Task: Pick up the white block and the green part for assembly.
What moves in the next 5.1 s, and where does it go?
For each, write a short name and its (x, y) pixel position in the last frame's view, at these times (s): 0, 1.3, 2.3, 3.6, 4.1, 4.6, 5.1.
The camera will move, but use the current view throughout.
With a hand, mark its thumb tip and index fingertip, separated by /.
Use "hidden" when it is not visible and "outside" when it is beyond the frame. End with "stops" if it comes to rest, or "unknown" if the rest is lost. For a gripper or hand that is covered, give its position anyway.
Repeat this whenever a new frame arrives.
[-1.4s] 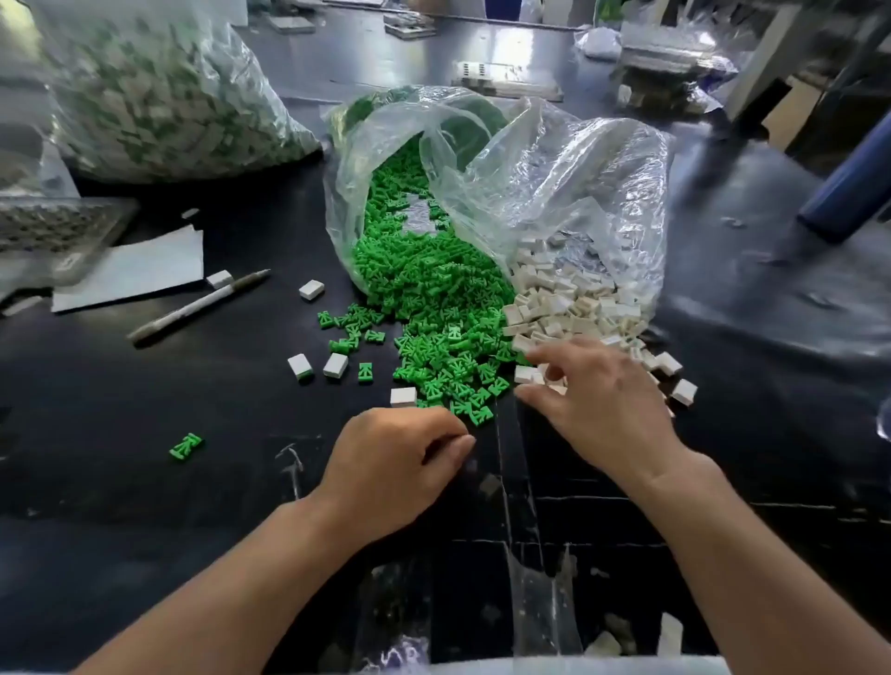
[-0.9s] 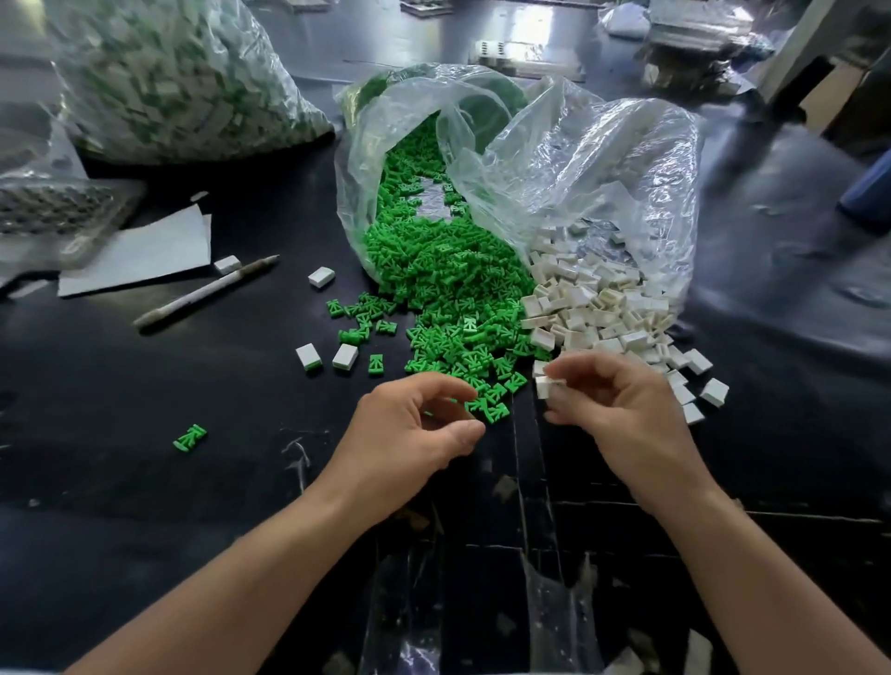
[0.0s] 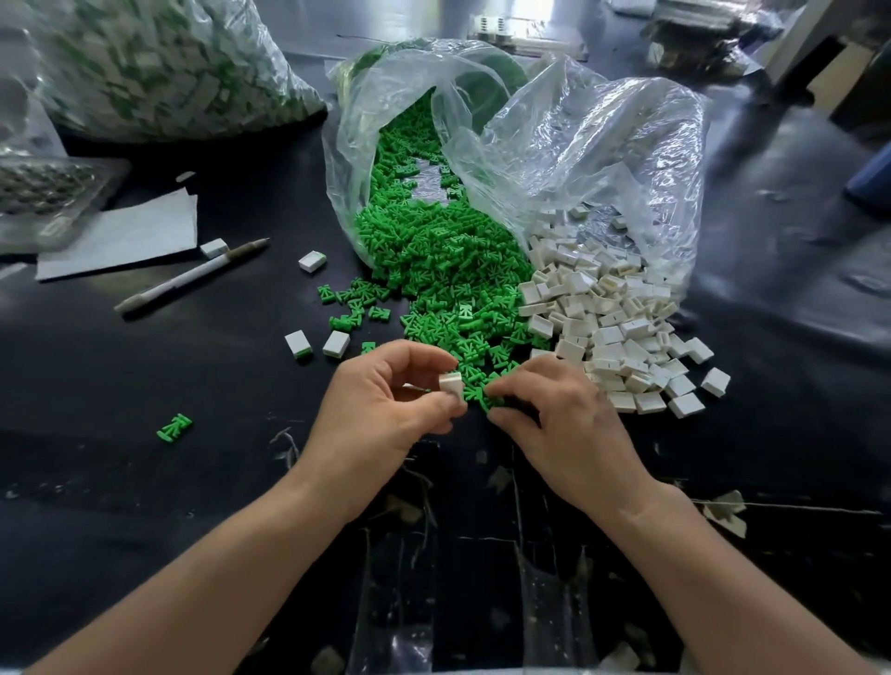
white plastic block: (451, 384) (471, 409) (480, 416) (486, 412) (481, 419) hidden hidden
green plastic clip: (490, 401) (489, 404) (494, 418) (503, 413) (501, 420) (497, 418) (493, 416)
left hand: (463, 398)/(466, 373) (490, 420)/(496, 410) (498, 431)/(503, 432) (500, 432)/(512, 429) (521, 445)/(526, 394) (508, 448)/(525, 435) (520, 442)/(522, 421)
right hand: (486, 404)/(482, 384) (485, 401)/(481, 390) (501, 402)/(506, 431) (500, 382)/(502, 435) (496, 373)/(474, 452) (495, 402)/(475, 465) (483, 385)/(477, 447)

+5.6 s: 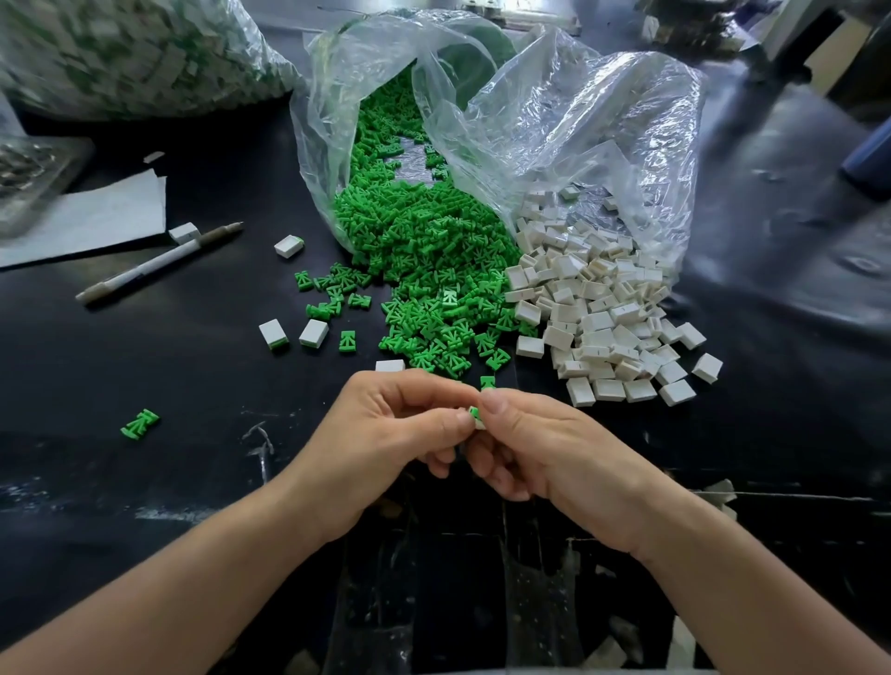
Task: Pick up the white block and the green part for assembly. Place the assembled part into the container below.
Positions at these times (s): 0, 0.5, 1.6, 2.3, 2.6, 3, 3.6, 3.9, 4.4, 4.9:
green plastic clip: (473, 413) hidden hidden (500, 556) stops
white plastic block: (529, 347) (529, 347) (530, 345) (464, 397) (459, 403) (456, 401) (454, 401) (451, 404) (453, 406) (458, 428)
green plastic clip: (487, 381) (487, 381) (487, 381) (487, 381) (487, 381) (497, 394) (476, 400) (471, 405) (474, 406) (472, 432)
left hand: (474, 425)/(499, 413) (482, 444)/(502, 426) (518, 535)/(530, 533) (472, 404)/(478, 385) (460, 406)/(468, 393) (454, 418)/(470, 394) (471, 415)/(468, 406) (468, 419)/(463, 411) (471, 418)/(465, 413) (465, 442)/(471, 452)
right hand: (478, 398)/(460, 445) (470, 407)/(473, 453) (530, 344)/(530, 315) (464, 406)/(457, 377) (469, 399)/(472, 357) (490, 368)/(489, 376) (472, 390)/(467, 387) (469, 397)/(464, 391) (472, 401)/(469, 417) (473, 425)/(482, 440)

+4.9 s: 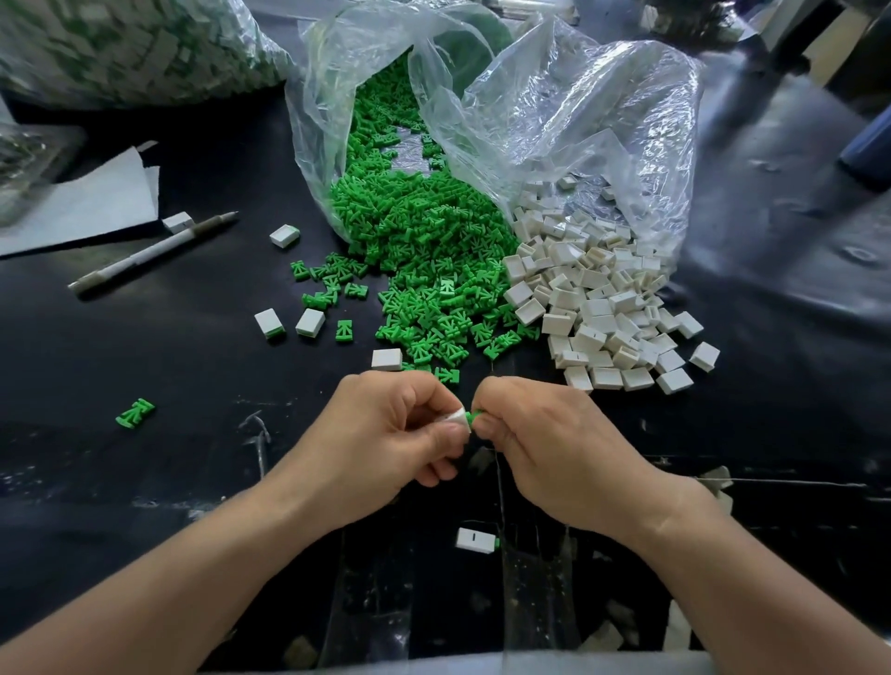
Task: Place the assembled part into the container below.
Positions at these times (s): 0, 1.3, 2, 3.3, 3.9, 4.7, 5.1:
white plastic block: (455, 416) (461, 402) (470, 409) hidden hidden (466, 397) (488, 501)
green plastic clip: (469, 418) hidden (468, 397) hidden hidden (471, 378) (472, 439)
left hand: (462, 430)/(468, 439) (492, 414)/(513, 395) (489, 417)/(503, 398) (479, 440)/(492, 419) (467, 427)/(488, 419) (466, 397)/(487, 386) (542, 487)/(531, 489)
right hand: (470, 413)/(479, 428) (473, 368)/(452, 436) (471, 376)/(454, 443) (466, 396)/(460, 443) (461, 394)/(450, 437) (524, 317)/(480, 418) (550, 317)/(543, 282)

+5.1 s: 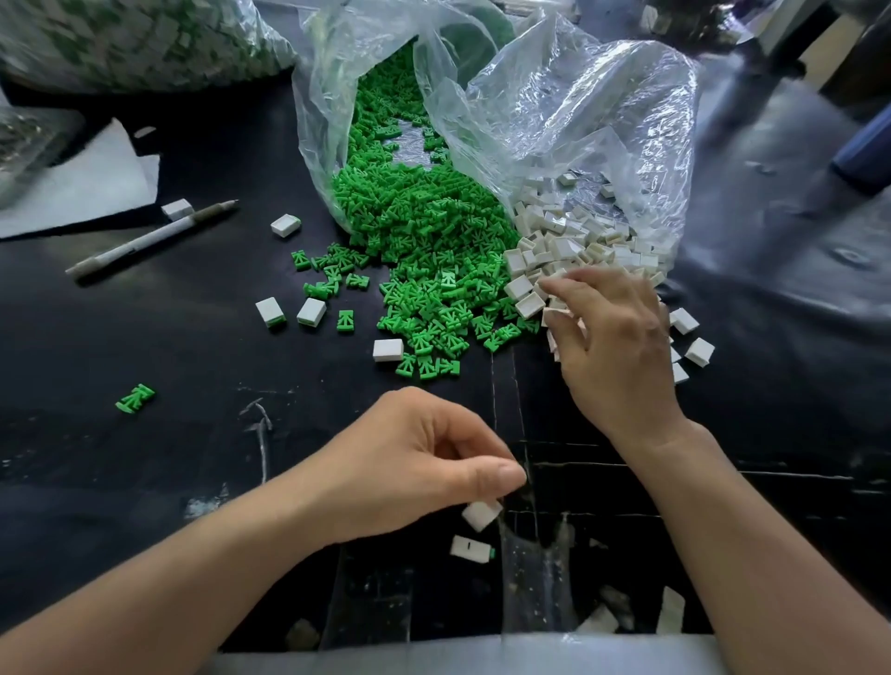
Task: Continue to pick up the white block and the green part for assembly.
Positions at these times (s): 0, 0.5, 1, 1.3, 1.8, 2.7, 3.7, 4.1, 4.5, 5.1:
green plastic clip: (475, 425) (476, 501) stops
white plastic block: (557, 316) (533, 323) (451, 374) (455, 378) (463, 385) (453, 384) (458, 403) (458, 428) (447, 376) (452, 381)
green plastic clip: hidden hidden hidden (491, 343) (502, 365) (469, 388) (467, 406) (464, 430) (462, 375) (465, 378)
left hand: (544, 474)/(532, 477) (490, 421)/(506, 421) (458, 381)/(466, 371) (460, 386)/(466, 378) (464, 397)/(467, 387) (466, 396)/(464, 389) (466, 416)/(472, 427) (459, 437)/(461, 453) (470, 390)/(473, 396) (473, 396)/(474, 404)
right hand: (550, 311)/(544, 276) (530, 326)/(530, 310) (466, 359)/(471, 333) (484, 350)/(481, 311) (486, 361)/(486, 329) (469, 386)/(469, 373) (471, 391)/(482, 418) (504, 446)/(498, 450) (466, 373)/(474, 406) (470, 362)/(474, 410)

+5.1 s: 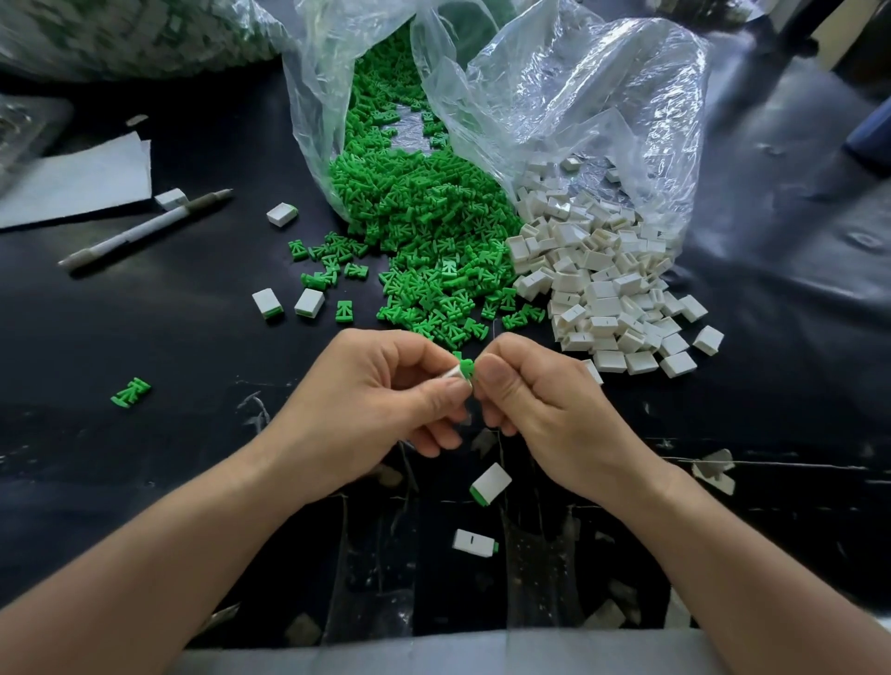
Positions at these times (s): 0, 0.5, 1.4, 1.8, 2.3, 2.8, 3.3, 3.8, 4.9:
white plastic block: (452, 372) (457, 420) hidden hidden hidden hidden (482, 390) hidden (470, 375)
left hand: (475, 388)/(476, 395) (465, 432)/(466, 442) (488, 392)/(502, 376) (486, 396)/(509, 380) (488, 387)/(512, 368) (484, 389)/(513, 368) (478, 388)/(507, 370) (474, 393)/(504, 377) (491, 396)/(495, 371)
right hand: (471, 352)/(477, 401) (466, 413)/(486, 430) (484, 343)/(453, 422) (479, 353)/(442, 409) (487, 325)/(392, 404) (482, 344)/(469, 428) (481, 320)/(459, 432) (476, 348)/(457, 425) (527, 300)/(468, 432)

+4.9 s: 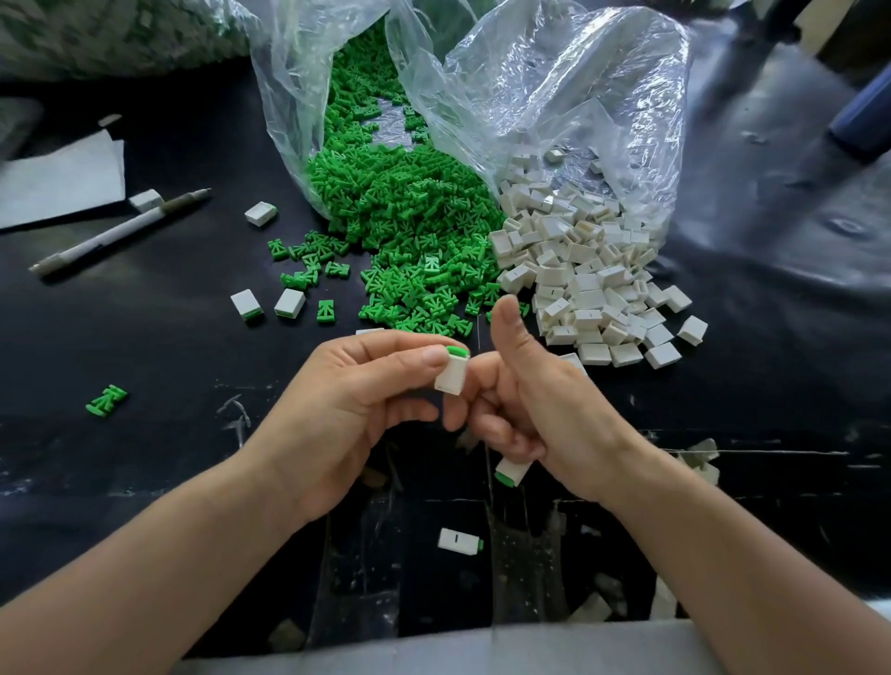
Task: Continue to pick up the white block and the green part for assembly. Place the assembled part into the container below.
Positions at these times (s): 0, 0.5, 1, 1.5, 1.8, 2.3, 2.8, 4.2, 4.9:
white plastic block: (451, 373) (474, 438) (499, 508) stops
green plastic clip: (457, 352) (478, 438) (500, 531) stops
white plastic block: hidden hidden hidden (441, 378) (406, 342) (424, 357) (405, 360) (435, 379) (441, 380)
green plastic clip: hidden (433, 355) (433, 355) (433, 355) (433, 355) (444, 367) (455, 380) (452, 371) (454, 379)
left hand: (471, 394)/(475, 368) (520, 466)/(519, 445) (482, 408)/(492, 382) (457, 390)/(466, 371) (422, 340)/(415, 333) (451, 372)/(440, 361) (445, 374)/(435, 363) (470, 400)/(473, 376) (453, 394)/(465, 405)
right hand: (504, 296)/(449, 431) (539, 288)/(530, 280) (543, 294)/(539, 279) (451, 369)/(444, 366) (442, 369)/(424, 326) (443, 376)/(445, 366) (453, 370)/(438, 357) (447, 373)/(454, 361) (453, 367)/(467, 393)

